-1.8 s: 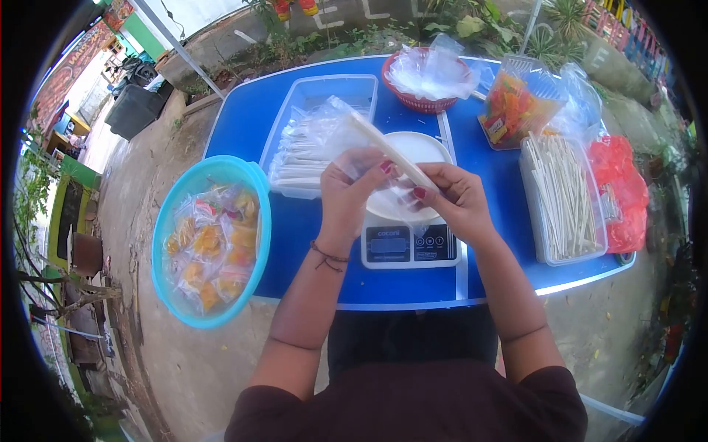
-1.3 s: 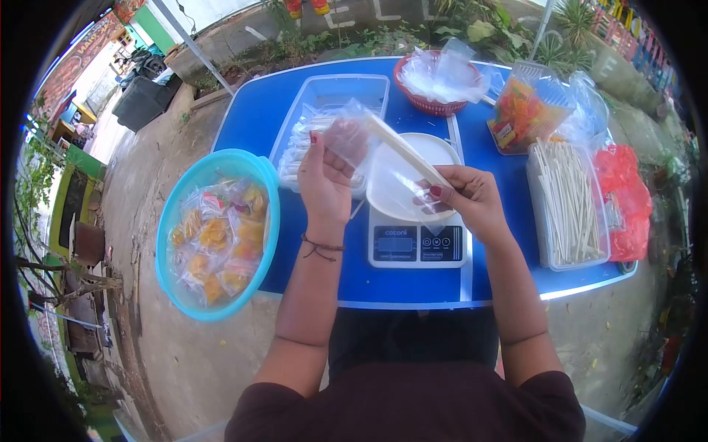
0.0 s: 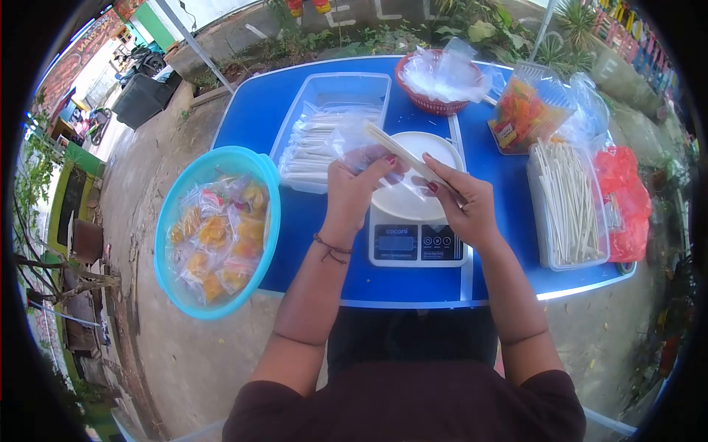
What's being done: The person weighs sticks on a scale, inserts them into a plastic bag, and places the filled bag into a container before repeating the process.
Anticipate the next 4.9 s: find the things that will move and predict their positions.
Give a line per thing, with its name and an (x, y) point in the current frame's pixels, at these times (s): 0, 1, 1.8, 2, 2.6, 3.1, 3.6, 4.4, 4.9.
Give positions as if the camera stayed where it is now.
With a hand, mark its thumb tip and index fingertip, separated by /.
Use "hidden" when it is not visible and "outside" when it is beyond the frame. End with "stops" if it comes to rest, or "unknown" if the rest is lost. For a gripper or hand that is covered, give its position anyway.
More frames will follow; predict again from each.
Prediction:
clear plastic bag of white sticks: (407, 160) (401, 163) (395, 161) (397, 161) (423, 162) (422, 166) (407, 156) (395, 152) (392, 149)
left hand: (389, 160)/(393, 151) (374, 144)/(383, 137) (341, 133)/(353, 133) (340, 134)/(349, 130) (363, 148)/(356, 140) (355, 141)/(351, 137) (400, 158)/(404, 149) (389, 153)/(391, 149) (387, 151)/(388, 150)
right hand: (437, 188)/(424, 159) (434, 186)/(424, 164) (437, 183)/(427, 173) (442, 181)/(432, 174) (471, 174)/(457, 172) (466, 175)/(455, 172) (445, 174)/(434, 170) (433, 193)/(423, 165) (439, 187)/(425, 165)

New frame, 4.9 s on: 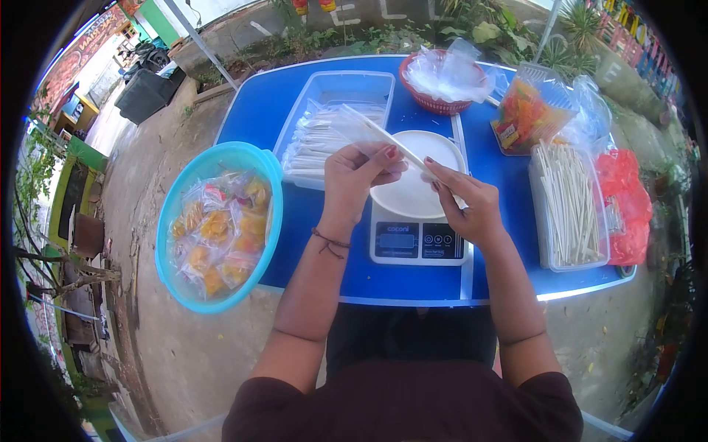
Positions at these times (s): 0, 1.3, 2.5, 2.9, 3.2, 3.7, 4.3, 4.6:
clear plastic bag of white sticks: (395, 147) (392, 149) (388, 149) (387, 148) (365, 130) (327, 92) (344, 102) (348, 106)
left hand: (390, 149)/(391, 148) (395, 152)/(398, 147) (384, 147)/(349, 106) (384, 146)/(350, 107) (372, 142)/(333, 107) (363, 145)/(340, 125) (334, 113)/(337, 105) (338, 118)/(340, 107)
right hand: (441, 186)/(427, 163) (436, 184)/(423, 166) (444, 175)/(438, 156) (433, 183)/(428, 162) (404, 157)/(398, 145) (357, 92)/(350, 85) (363, 98)/(357, 97) (361, 101)/(357, 102)

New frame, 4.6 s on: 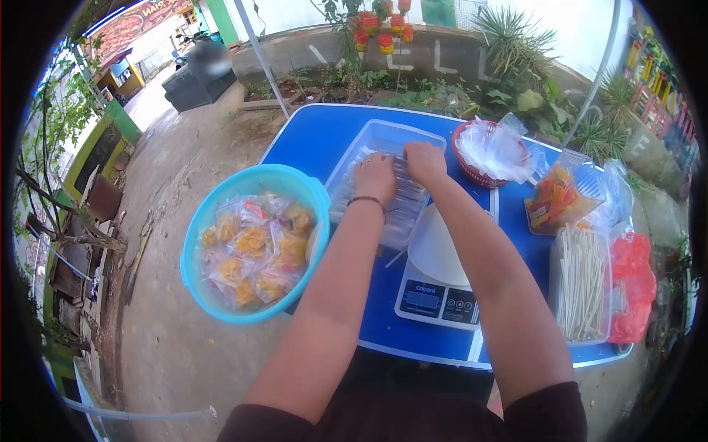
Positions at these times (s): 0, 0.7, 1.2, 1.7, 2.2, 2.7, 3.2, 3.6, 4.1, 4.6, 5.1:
bunch of loose white sticks: hidden hidden hidden hidden hidden hidden hidden (594, 281) (625, 258) (594, 205) (487, 217)
left hand: (388, 170)/(392, 160) (390, 170)/(388, 165) (392, 171)/(387, 164) (395, 165)/(391, 152) (492, 196)/(505, 176) (564, 297)/(573, 284) (569, 297)/(578, 287) (565, 297)/(576, 289) (582, 290)/(592, 279) (553, 229)/(554, 202) (493, 230)/(493, 208)
right hand: (412, 158)/(408, 158) (406, 168)/(408, 165) (405, 171)/(406, 168) (406, 138)/(406, 138) (506, 207)/(504, 192) (574, 290)/(588, 287) (577, 291)/(587, 289) (590, 287)/(594, 289) (615, 277)/(614, 277) (583, 219)/(581, 207) (468, 249)/(471, 228)

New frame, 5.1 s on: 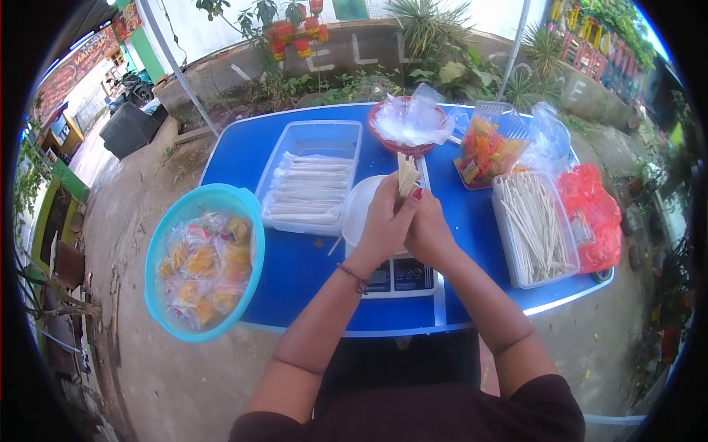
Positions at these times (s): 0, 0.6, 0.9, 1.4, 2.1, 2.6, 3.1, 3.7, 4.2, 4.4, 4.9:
bunch of loose white sticks: (408, 182) (359, 196) (363, 201) (380, 209) (381, 208) (382, 209) (381, 208) (380, 208) (374, 206) stops
left hand: (415, 192)/(412, 172) (353, 181)/(370, 177) (368, 189)/(377, 176) (389, 201)/(395, 188) (395, 201)/(395, 188) (393, 205)/(395, 191) (394, 205)/(392, 191) (393, 205)/(390, 192) (386, 201)/(381, 186) (386, 201)/(381, 186) unknown
right hand: (398, 218)/(396, 196) (406, 220)/(415, 217) (406, 219)/(409, 198) (399, 221)/(407, 213) (402, 220)/(407, 217) (408, 215)/(408, 213) (409, 215)/(410, 211) (413, 211)/(415, 208) (424, 206)/(426, 202) (418, 214)/(418, 206) (412, 221)/(413, 214)

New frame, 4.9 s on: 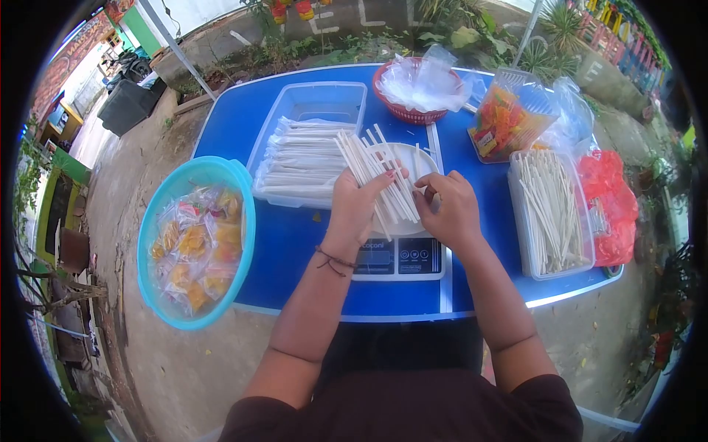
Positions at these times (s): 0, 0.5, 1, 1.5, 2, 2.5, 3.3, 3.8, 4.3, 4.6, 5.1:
right hand: (421, 197)/(422, 189) (416, 200)/(416, 185) (415, 195)/(421, 196) (425, 187)/(429, 190) (427, 187)/(433, 190) (418, 202)/(422, 196) (425, 196)/(424, 187) (425, 194)/(422, 189) (412, 201)/(416, 199) (416, 197)/(420, 196) (431, 182)/(436, 187)

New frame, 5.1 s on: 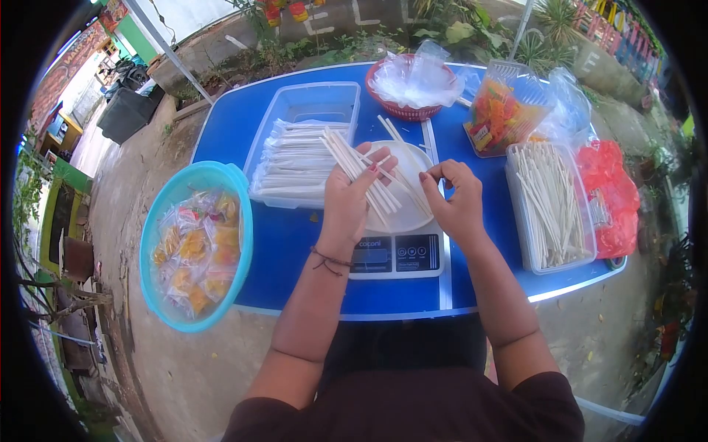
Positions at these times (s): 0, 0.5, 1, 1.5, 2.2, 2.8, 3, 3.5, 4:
bunch of loose white sticks: (361, 172) (363, 174) (373, 176) (379, 177) (360, 171) (368, 172) (365, 172) (343, 169) (372, 172)
left hand: (375, 166)/(370, 147) (372, 163)/(372, 146) (381, 168)/(388, 152) (390, 172)/(399, 155) (370, 161)/(376, 143) (387, 167)/(390, 147) (386, 168)/(389, 147) (360, 158)/(358, 139) (389, 168)/(392, 150)
right hand: (425, 178)/(430, 183) (389, 233)/(406, 178) (406, 196)/(413, 184) (405, 196)/(409, 195) (418, 183)/(426, 185) (412, 193)/(416, 196) (413, 187)/(417, 192) (422, 179)/(428, 182) (403, 198)/(409, 201)

